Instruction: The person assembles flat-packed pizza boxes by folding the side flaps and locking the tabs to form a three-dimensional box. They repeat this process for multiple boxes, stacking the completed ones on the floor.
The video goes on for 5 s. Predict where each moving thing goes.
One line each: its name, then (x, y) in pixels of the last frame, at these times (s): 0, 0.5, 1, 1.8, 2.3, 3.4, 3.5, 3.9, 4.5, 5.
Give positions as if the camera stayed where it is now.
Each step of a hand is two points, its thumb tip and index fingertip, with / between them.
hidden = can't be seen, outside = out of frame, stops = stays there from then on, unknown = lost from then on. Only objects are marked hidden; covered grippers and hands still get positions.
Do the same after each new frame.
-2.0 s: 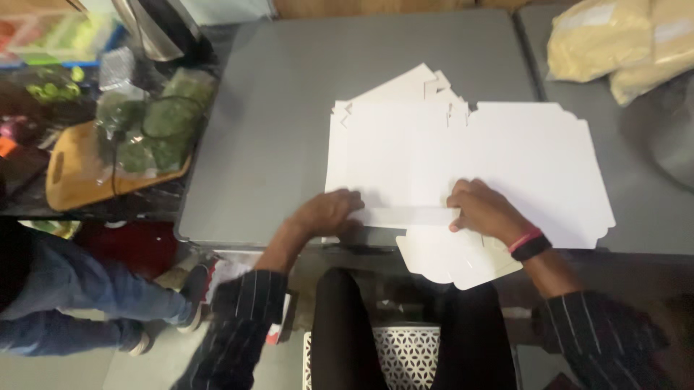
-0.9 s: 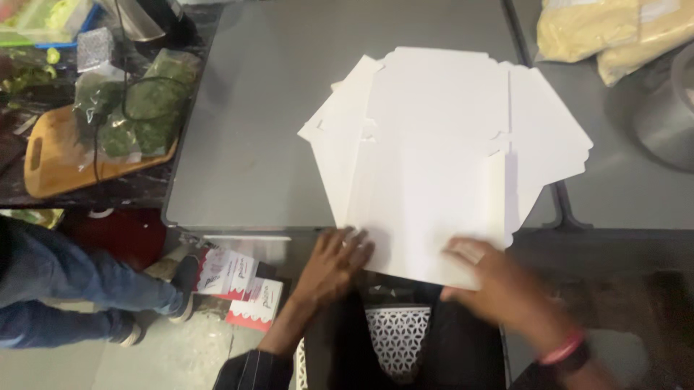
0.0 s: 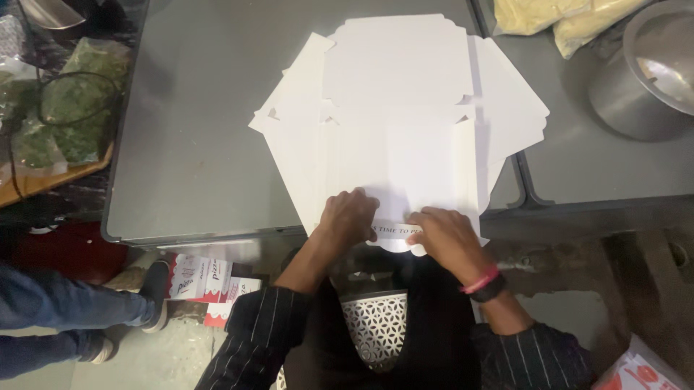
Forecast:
white and red pizza box: (399, 128) (398, 129) (394, 108) (393, 90) (407, 90) (415, 104) (417, 117) (342, 151) (348, 126) (388, 127)
left hand: (373, 236)/(370, 212) (380, 237)/(373, 221) (381, 207)/(372, 200) (378, 192)/(370, 191) (399, 193)/(394, 164) (358, 183)/(369, 175) (342, 185)/(344, 184) (313, 241)/(268, 206) (232, 138)/(275, 113) (325, 131)/(333, 104)
right hand: (407, 239)/(409, 221) (466, 253)/(467, 219) (411, 217)/(414, 202) (395, 196)/(403, 191) (408, 199)/(428, 186) (450, 205)/(455, 199) (447, 227)/(448, 212) (318, 276)/(332, 275) (344, 203)/(336, 170) (337, 192)/(332, 162)

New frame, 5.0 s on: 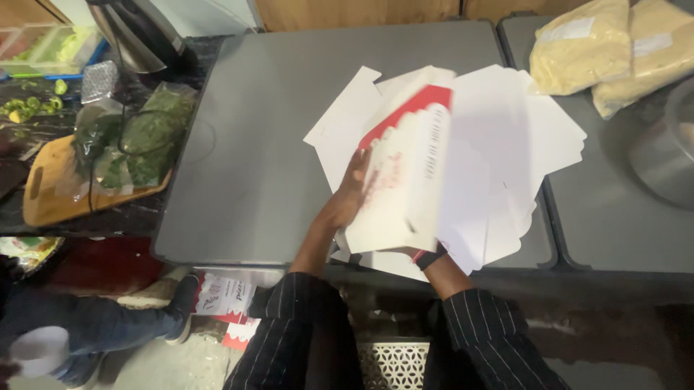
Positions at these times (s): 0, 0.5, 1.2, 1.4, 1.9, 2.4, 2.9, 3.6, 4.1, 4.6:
white and red pizza box: (418, 173) (424, 214) (415, 208) (414, 201) (361, 177) (382, 162) (445, 207) (457, 211) (451, 197) (389, 158)
left hand: (357, 175)/(366, 148) (400, 180)/(381, 148) (381, 251)/(358, 204) (378, 274)/(356, 212) (313, 219)/(329, 226) (321, 167)/(352, 159) (397, 152)/(404, 129) (417, 202)/(413, 165) (388, 254)/(385, 209) (325, 186)/(336, 197)
right hand: (363, 231)/(361, 201) (395, 275)/(382, 246) (381, 263)/(379, 252) (383, 269)/(379, 244) (383, 258)/(370, 234) (371, 233)/(379, 187) (404, 239)/(421, 205) (399, 237)/(417, 206) (405, 219)/(421, 192) (471, 290)/(457, 248)

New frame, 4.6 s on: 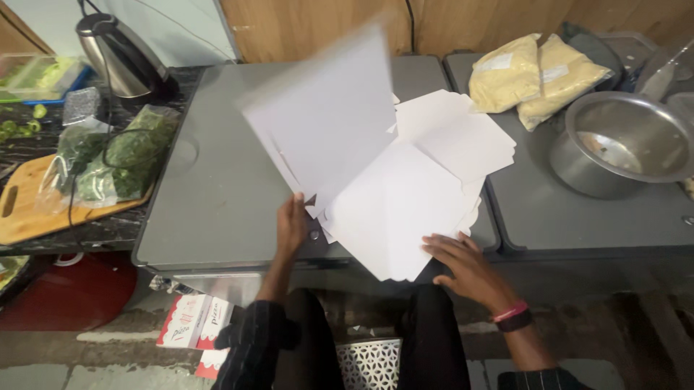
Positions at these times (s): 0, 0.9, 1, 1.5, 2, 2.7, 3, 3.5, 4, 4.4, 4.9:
white and red pizza box: (358, 168) (392, 170) (399, 165) (392, 157) (391, 157) (390, 160) (389, 159) (388, 158) (389, 166) (389, 168) (383, 171)
left hand: (301, 195)/(312, 206) (379, 272)/(384, 257) (382, 263)/(387, 248) (377, 249)/(380, 251) (374, 254)/(372, 232) (371, 264)/(359, 237) (364, 264)/(355, 232) (357, 257)/(356, 237) (419, 272)/(414, 261) (424, 271)/(434, 210) (424, 246)/(433, 178)
right hand: (436, 283)/(421, 245) (415, 273)/(419, 271) (420, 263)/(423, 263) (427, 252)/(421, 253) (386, 248)/(382, 243) (425, 260)/(444, 251) (441, 251)/(463, 242) (444, 249)/(468, 239) (449, 228)/(473, 208) (450, 221)/(459, 207) (433, 236)/(437, 216)

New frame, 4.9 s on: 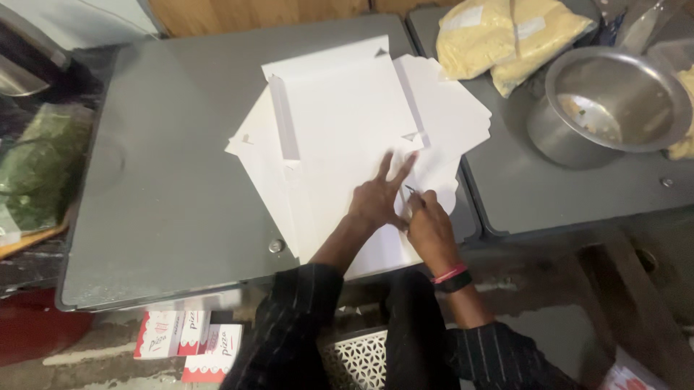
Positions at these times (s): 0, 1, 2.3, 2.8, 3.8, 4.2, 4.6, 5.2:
white and red pizza box: (349, 157) (350, 157) (315, 161) (321, 151) (326, 163) (326, 163) (324, 156) (320, 156)
left hand: (401, 234)/(405, 159) (403, 233)/(400, 150) (352, 224)/(356, 210) (362, 204)/(356, 196) (366, 230)/(368, 220) (366, 222)/(360, 227) (367, 221)/(359, 203) (358, 227)/(353, 195)
right hand: (409, 224)/(411, 201) (391, 279)/(419, 236) (394, 171)/(395, 140) (396, 212)/(396, 201) (402, 242)/(396, 231) (401, 244)/(402, 234) (404, 228)/(411, 217) (379, 235)/(367, 196)

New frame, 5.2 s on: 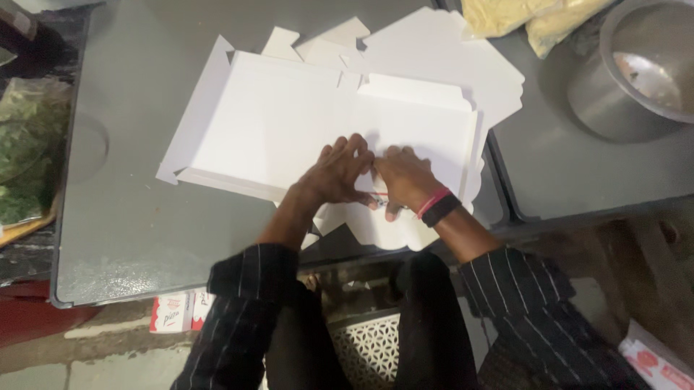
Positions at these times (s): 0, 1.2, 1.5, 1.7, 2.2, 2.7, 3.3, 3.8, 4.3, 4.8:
white and red pizza box: (325, 132) (330, 133) (326, 133) (326, 135) (334, 151) (338, 152) (342, 150) (344, 141) (341, 143) (368, 188)
left hand: (369, 210)/(363, 175) (319, 217)/(326, 187) (298, 211)/(311, 177) (308, 197)/(316, 179) (332, 200)/(334, 177) (332, 205)/(354, 138) (335, 212)/(357, 146) (342, 199)/(355, 148) (252, 208)/(262, 198) (309, 205)/(270, 175)
right hand: (392, 218)/(378, 175) (436, 199)/(434, 180) (378, 211)/(381, 190) (391, 201)/(396, 187) (401, 219)/(404, 210) (381, 132)/(381, 121) (354, 106)/(350, 99) (357, 128)/(356, 114) (401, 209)/(394, 166) (432, 252)/(457, 217)

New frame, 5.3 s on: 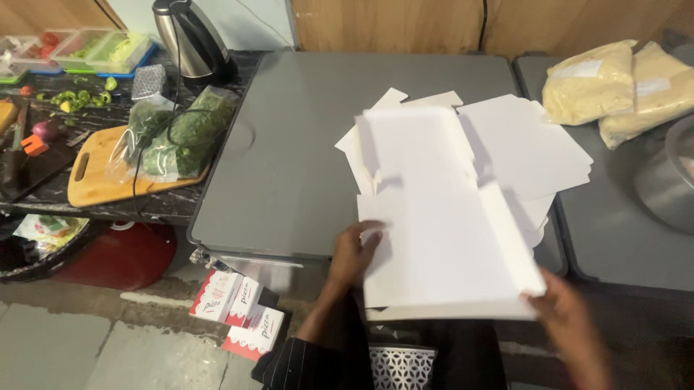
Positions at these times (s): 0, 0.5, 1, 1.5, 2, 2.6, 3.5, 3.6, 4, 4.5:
white and red pizza box: (434, 211) (455, 185) (425, 172) (415, 172) (413, 183) (413, 185) (411, 183) stops
left hand: (382, 236)/(377, 218) (431, 250)/(432, 236) (447, 222)/(455, 213) (444, 221)/(447, 207) (441, 230)/(441, 231) (440, 247)/(439, 244) (429, 238)/(440, 195) (429, 238)/(439, 195) (429, 240)/(436, 196) (425, 240)/(434, 201)
right hand: (526, 297)/(534, 275) (475, 276)/(474, 256) (506, 242)/(499, 225) (499, 237)/(496, 224) (474, 247)/(478, 238) (483, 249)/(478, 238) (466, 245)/(476, 219) (446, 242)/(453, 211) (482, 245)/(478, 183) (512, 247)/(508, 195)

